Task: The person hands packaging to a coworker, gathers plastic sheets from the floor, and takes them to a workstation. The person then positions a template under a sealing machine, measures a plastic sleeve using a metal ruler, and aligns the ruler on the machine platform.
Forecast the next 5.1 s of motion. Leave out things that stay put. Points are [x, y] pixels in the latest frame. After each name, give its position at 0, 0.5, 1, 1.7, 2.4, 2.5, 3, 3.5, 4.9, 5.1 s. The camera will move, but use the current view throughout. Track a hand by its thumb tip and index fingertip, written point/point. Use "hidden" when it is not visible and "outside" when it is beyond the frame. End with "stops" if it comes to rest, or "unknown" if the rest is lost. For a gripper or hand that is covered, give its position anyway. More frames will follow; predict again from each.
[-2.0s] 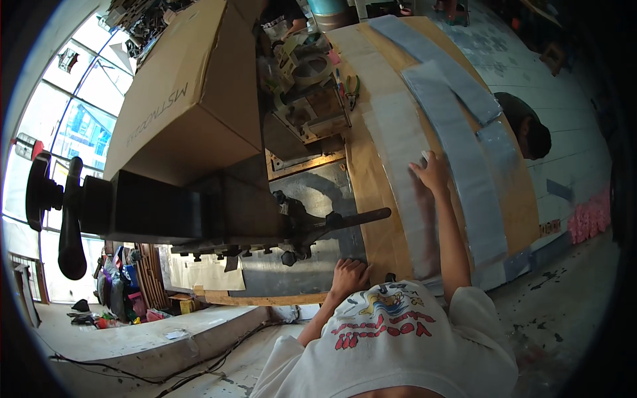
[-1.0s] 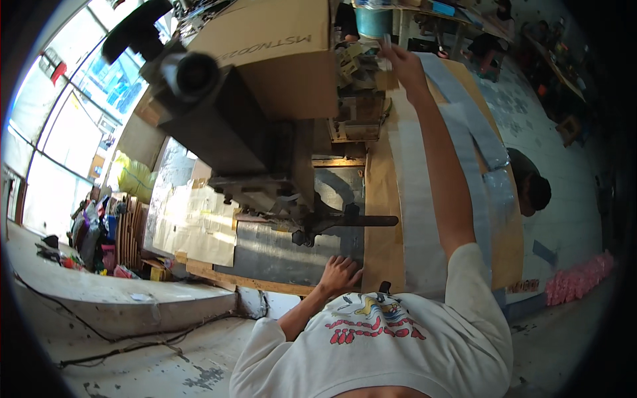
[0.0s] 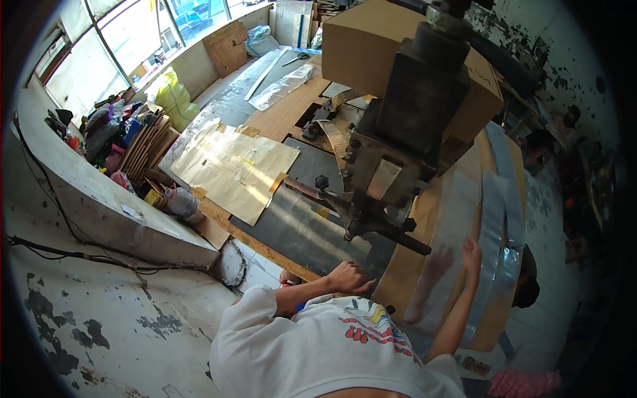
long metal ruler: [265, 74] [265, 74] [265, 74] [258, 69] [217, 38] [208, 52] [227, 238] [532, 305] [454, 250] [453, 254]
clear plastic sleeve: [450, 234] [450, 234] [450, 234] [450, 234] [450, 234] [450, 234] [450, 234] hidden [436, 242] [439, 249]
left hand: [367, 279]/[353, 278] [316, 282]/[315, 278] [252, 108]/[248, 107] [258, 90]/[256, 95] [223, 68]/[231, 62] [216, 72]/[226, 65] [256, 252]/[273, 237] [389, 320]/[408, 307] [403, 294]/[409, 274] [393, 305]/[406, 288]
right hand: [460, 239]/[467, 231] [455, 273]/[464, 270] [413, 313]/[421, 313] [319, 358]/[324, 360] [433, 354]/[441, 354] [458, 342]/[465, 339] [338, 327]/[355, 285] [494, 339]/[500, 324] [436, 267]/[452, 272] [436, 271]/[451, 276]

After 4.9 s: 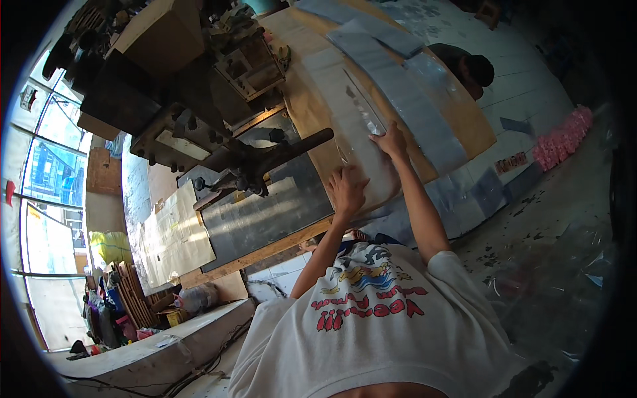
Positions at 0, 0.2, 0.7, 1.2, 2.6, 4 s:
long metal ruler: [369, 106] [371, 110] [393, 104] [470, 95] [421, 188] [404, 194]
clear plastic sleeve: [346, 117] [354, 120] [362, 134] [406, 162] [347, 214] [352, 215]
left hand: [368, 180]/[353, 162] [370, 195]/[362, 174] [370, 193]/[358, 169] [357, 154]/[360, 137] [243, 191]/[260, 165] [263, 185]/[264, 157]
right hand: [372, 134]/[391, 122] [375, 135]/[394, 125] [393, 131]/[400, 133] [468, 130]/[456, 131] [462, 178]/[469, 190] [437, 186]/[406, 171]

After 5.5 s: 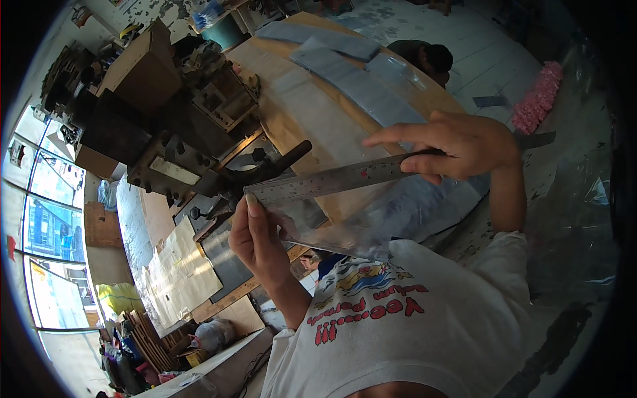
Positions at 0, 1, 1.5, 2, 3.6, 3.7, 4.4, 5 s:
long metal ruler: [398, 166] [401, 161] [389, 158] [393, 158] [463, 65] [469, 76] [458, 131] [379, 156]
clear plastic sleeve: [333, 211] [339, 201] [338, 203] [343, 206] [323, 132] [328, 133] [336, 131] [332, 135]
left hand: [245, 199]/[265, 188] [252, 191]/[271, 183] [263, 186]/[279, 174] [274, 188]/[283, 170] [279, 71]/[273, 72] [285, 74]/[275, 73] [355, 159]/[327, 147] [365, 185]/[345, 179]
right hand: [408, 161]/[373, 147] [415, 159]/[394, 157] [418, 154]/[400, 151] [423, 151]/[396, 149] [463, 61]/[461, 45] [467, 77]/[467, 61] [461, 141]/[461, 133] [383, 162]/[385, 155]

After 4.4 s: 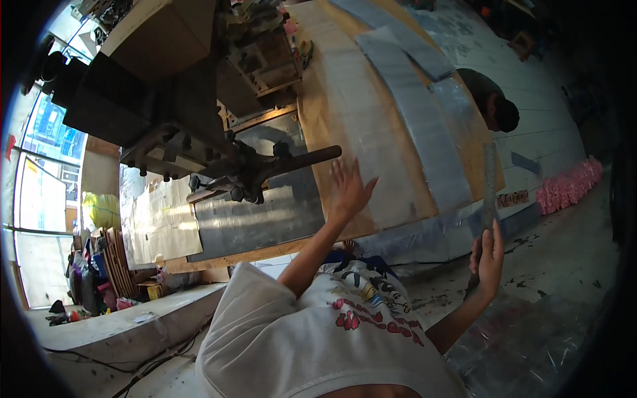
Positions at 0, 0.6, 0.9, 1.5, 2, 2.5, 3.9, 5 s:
long metal ruler: [489, 212] [402, 191] [353, 244] [296, 212] [294, 181] [285, 180] stops
left hand: [377, 180]/[354, 155] [376, 214]/[358, 196] [287, 230]/[301, 223] [237, 219]/[236, 214] [242, 207]/[242, 199] [247, 210]/[239, 198] stops
right hand: [487, 226]/[490, 212] [404, 201]/[408, 190] [351, 235]/[352, 234] [308, 217]/[304, 203] [324, 180]/[312, 166] [330, 173]/[326, 166] [327, 172]/[327, 163] [334, 167]/[330, 161]

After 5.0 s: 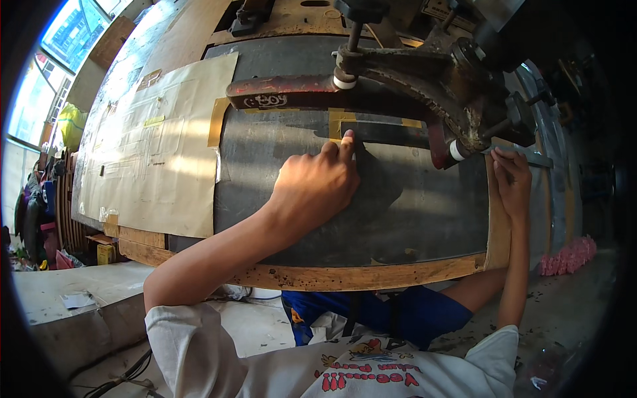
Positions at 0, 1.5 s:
long metal ruler: [453, 141] [482, 146]
right hand: [498, 159]/[495, 148] [506, 168]/[510, 152]

